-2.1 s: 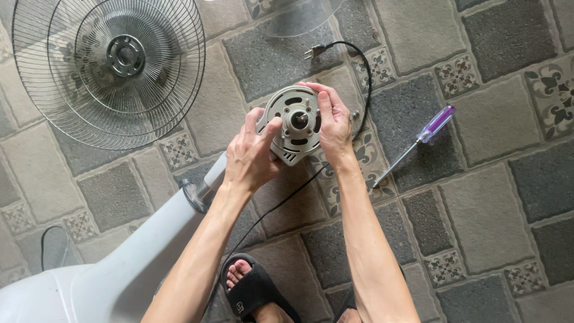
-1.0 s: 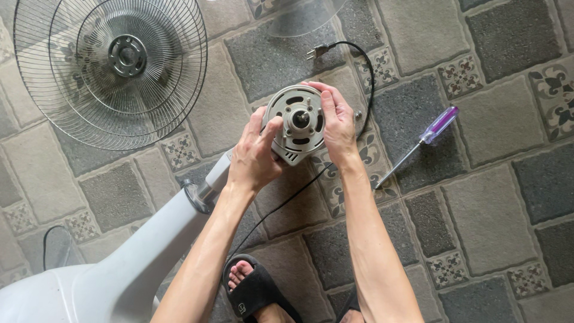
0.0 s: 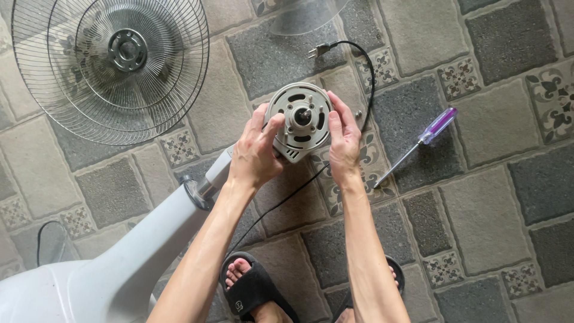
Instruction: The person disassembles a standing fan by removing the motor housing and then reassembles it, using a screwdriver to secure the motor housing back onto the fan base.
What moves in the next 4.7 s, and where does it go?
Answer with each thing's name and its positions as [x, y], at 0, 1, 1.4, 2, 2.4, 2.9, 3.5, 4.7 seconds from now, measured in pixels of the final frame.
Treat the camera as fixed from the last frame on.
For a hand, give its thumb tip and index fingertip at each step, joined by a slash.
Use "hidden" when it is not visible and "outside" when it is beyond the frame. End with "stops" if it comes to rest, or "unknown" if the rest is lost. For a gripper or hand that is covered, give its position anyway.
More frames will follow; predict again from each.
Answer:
left hand: [275, 148]/[281, 118] [293, 148]/[285, 115] [280, 147]/[287, 116] [283, 146]/[284, 113] [285, 148]/[281, 116] [279, 146]/[282, 115] stops
right hand: [333, 111]/[329, 92] [329, 112]/[327, 94] [329, 102]/[322, 88] [295, 89]/[287, 84] [377, 52]/[375, 47] [365, 110]/[365, 108] [383, 119]/[381, 122] [377, 121]/[371, 112]

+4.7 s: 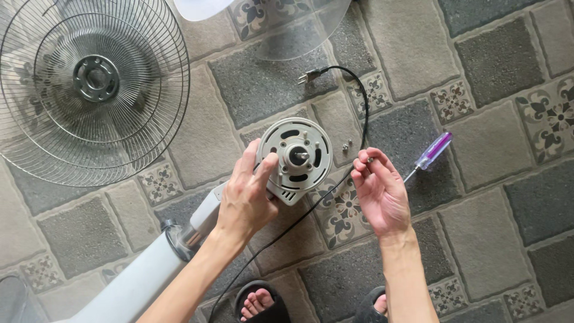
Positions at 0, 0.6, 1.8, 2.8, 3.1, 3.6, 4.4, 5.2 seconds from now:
small metal screw: [370, 160] [370, 165] [409, 150] [345, 136] [307, 144] [307, 149] stops
right hand: [376, 162]/[370, 152] [374, 169]/[371, 155] [402, 159]/[425, 150] [348, 143]/[352, 133] [314, 147]/[314, 143] [310, 151]/[311, 147] stops

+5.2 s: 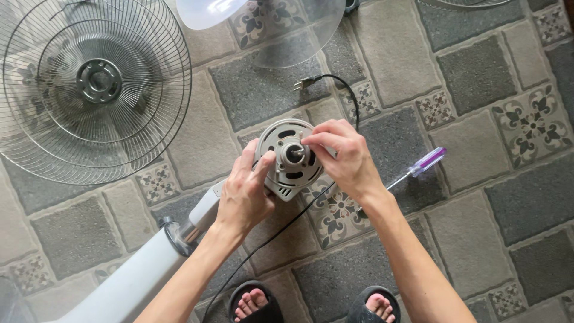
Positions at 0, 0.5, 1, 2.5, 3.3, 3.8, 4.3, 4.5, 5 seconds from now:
purple-handled screwdriver: [408, 174] [405, 175] [434, 147] [374, 127] [345, 138] [346, 134] [347, 134] [342, 143] [351, 142]
right hand: [310, 146]/[305, 140] [416, 144]/[453, 138] [456, 128]/[504, 99] [382, 124]/[468, 89] [340, 101]/[366, 81] [346, 112]/[369, 77] [366, 121]/[366, 81] [356, 126]/[364, 82] [356, 126]/[375, 73]

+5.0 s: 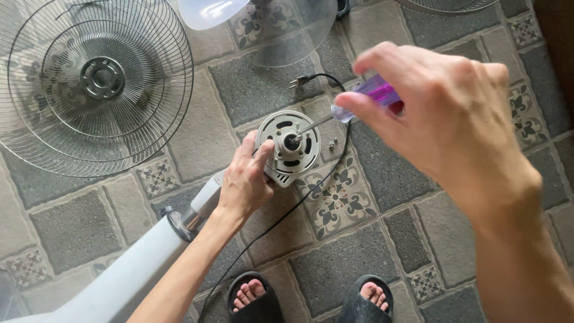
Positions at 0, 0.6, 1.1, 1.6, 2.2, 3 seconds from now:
purple-handled screwdriver: [341, 112] [343, 118] [334, 121] [326, 117] [329, 118] [331, 122]
right hand: [345, 103]/[358, 56] [349, 115]/[351, 77] [331, 122]/[332, 91] [323, 117]/[341, 85] [331, 128]/[338, 76] [328, 119]/[329, 92]

